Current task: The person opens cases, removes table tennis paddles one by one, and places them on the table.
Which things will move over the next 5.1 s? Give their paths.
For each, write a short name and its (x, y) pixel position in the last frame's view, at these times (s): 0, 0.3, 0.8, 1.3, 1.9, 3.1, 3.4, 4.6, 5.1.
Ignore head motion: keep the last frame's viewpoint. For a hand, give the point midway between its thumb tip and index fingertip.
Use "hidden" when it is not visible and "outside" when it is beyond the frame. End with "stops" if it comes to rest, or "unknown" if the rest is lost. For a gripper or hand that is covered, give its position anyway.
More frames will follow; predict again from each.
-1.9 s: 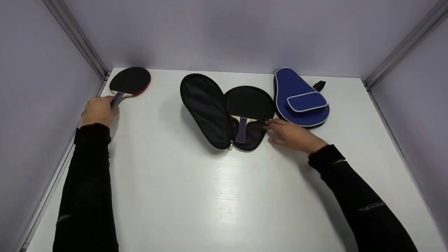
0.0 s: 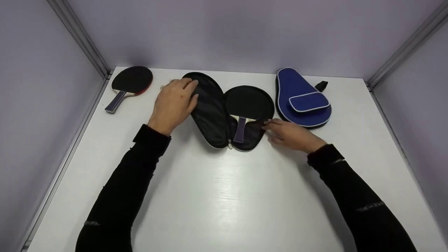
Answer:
black and red table tennis paddle: (247, 110) (247, 110) (247, 110) (247, 110) (247, 109) (244, 102) (242, 98) (227, 82) (212, 65)
left hand: (198, 88) (211, 96) (230, 113) (236, 131) (241, 137) (236, 115) (235, 106) (214, 86) (197, 75)

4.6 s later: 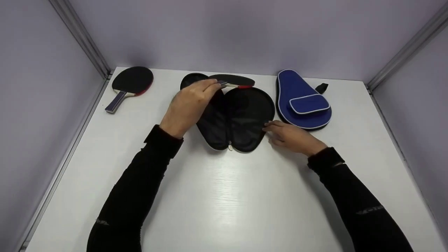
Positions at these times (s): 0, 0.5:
black and red table tennis paddle: (228, 83) (214, 66)
left hand: (215, 87) (198, 75)

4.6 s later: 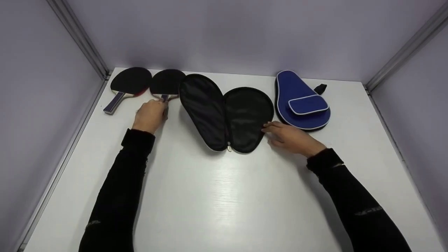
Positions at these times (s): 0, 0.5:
left hand: (166, 113) (172, 103)

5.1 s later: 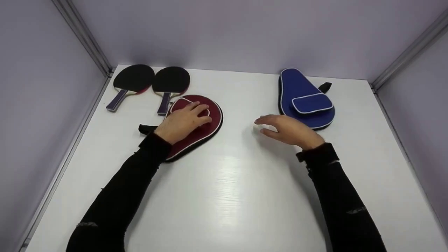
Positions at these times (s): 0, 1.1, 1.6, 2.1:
blue paddle case with white trim: (305, 101) (305, 101) (304, 100) (293, 104)
left hand: (206, 122) (209, 105) (209, 105) (215, 102)
right hand: (259, 127) (304, 101) (309, 102) (299, 106)

